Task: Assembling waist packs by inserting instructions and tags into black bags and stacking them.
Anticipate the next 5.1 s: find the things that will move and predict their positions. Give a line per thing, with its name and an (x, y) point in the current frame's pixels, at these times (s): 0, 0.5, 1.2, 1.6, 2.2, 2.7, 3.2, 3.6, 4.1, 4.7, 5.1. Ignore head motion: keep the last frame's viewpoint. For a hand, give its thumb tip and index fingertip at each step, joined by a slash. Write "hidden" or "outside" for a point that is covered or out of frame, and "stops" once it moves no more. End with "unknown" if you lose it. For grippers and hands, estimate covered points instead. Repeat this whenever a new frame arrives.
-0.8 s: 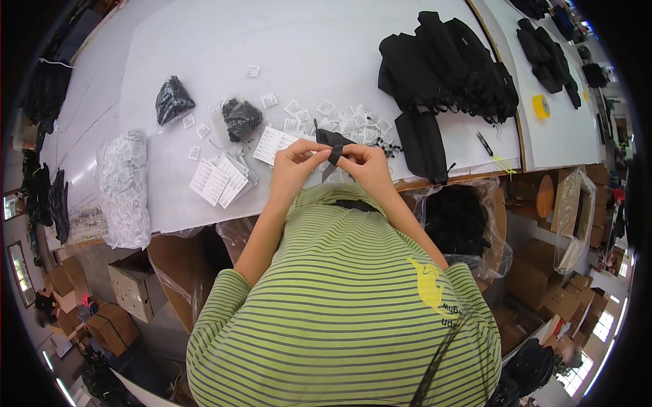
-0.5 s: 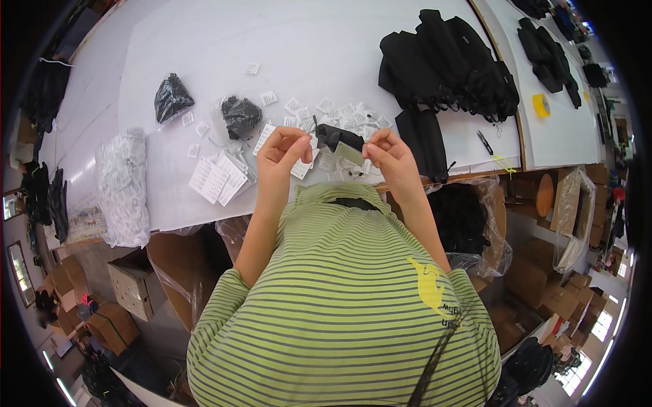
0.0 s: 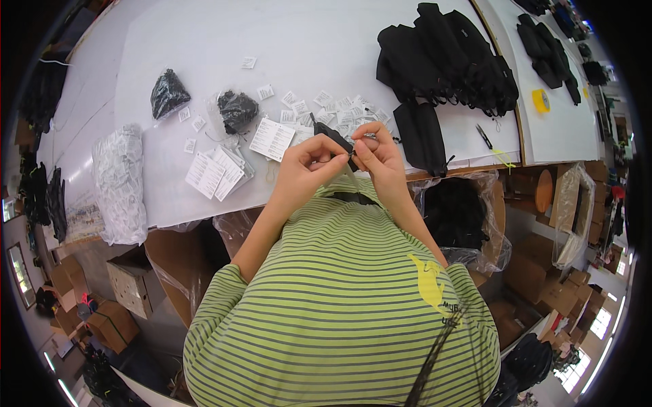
black zippered waist pack: (334, 140) (332, 144) (350, 145) (333, 139) (327, 158) (322, 155) (306, 143) (272, 147) (323, 189) (347, 171) (340, 168)
grey hang tag: (349, 175) (346, 187) (364, 202) hidden hidden hidden (346, 187) (401, 162) (395, 123) hidden hidden
left hand: (344, 159)/(342, 157) (344, 165)/(339, 164) (350, 161)/(350, 143) (318, 155)/(327, 145) (313, 177)/(321, 168) (308, 179)/(320, 165) (296, 169)/(287, 158) (264, 164)/(258, 156) (310, 205)/(307, 194) (340, 175)/(340, 164) (303, 109)/(296, 104)
right hand: (358, 142)/(357, 137) (349, 150)/(350, 141) (354, 141)/(364, 141) (352, 152)/(366, 148) (345, 163)/(354, 158) (344, 169)/(353, 164) (351, 189)/(353, 154) (396, 179)/(393, 151) (400, 119)/(385, 130) (354, 162)/(368, 162) (359, 186)/(367, 177)

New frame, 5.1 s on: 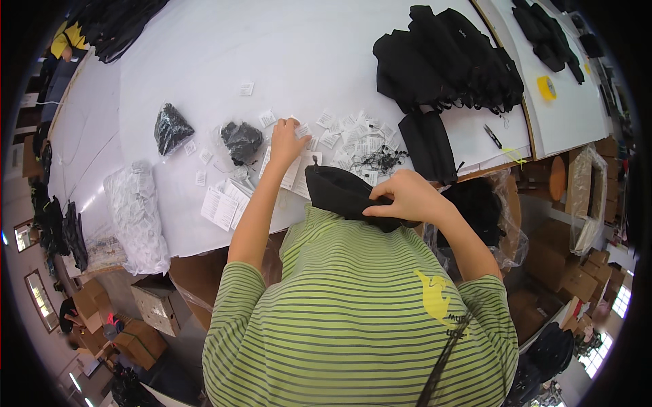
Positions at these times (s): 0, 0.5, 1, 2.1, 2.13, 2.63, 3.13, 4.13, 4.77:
black zippered waist pack: (348, 195) (348, 164) (309, 155) (349, 193) (349, 192) (328, 163) (377, 164) (447, 154) (523, 94)
small stack of black waist packs: (428, 146) (428, 146) (428, 146) (428, 146) (428, 146) (428, 146) (428, 146) (449, 132) (525, 92)
left hand: (308, 130)/(301, 126) (326, 153)/(312, 127) (303, 153)/(296, 135) (356, 187)/(350, 162) (355, 187)/(349, 162) (317, 141)/(327, 137) (352, 141)/(357, 141) (447, 157)/(432, 144) (506, 161)/(510, 138)
right hand: (368, 213)/(376, 201) (370, 182)/(377, 174) (375, 170)/(365, 173) (381, 135)/(379, 126) (380, 136)/(382, 129) (362, 211)/(367, 206) (383, 198)/(390, 165) (456, 163)/(452, 153) (514, 92)/(519, 88)

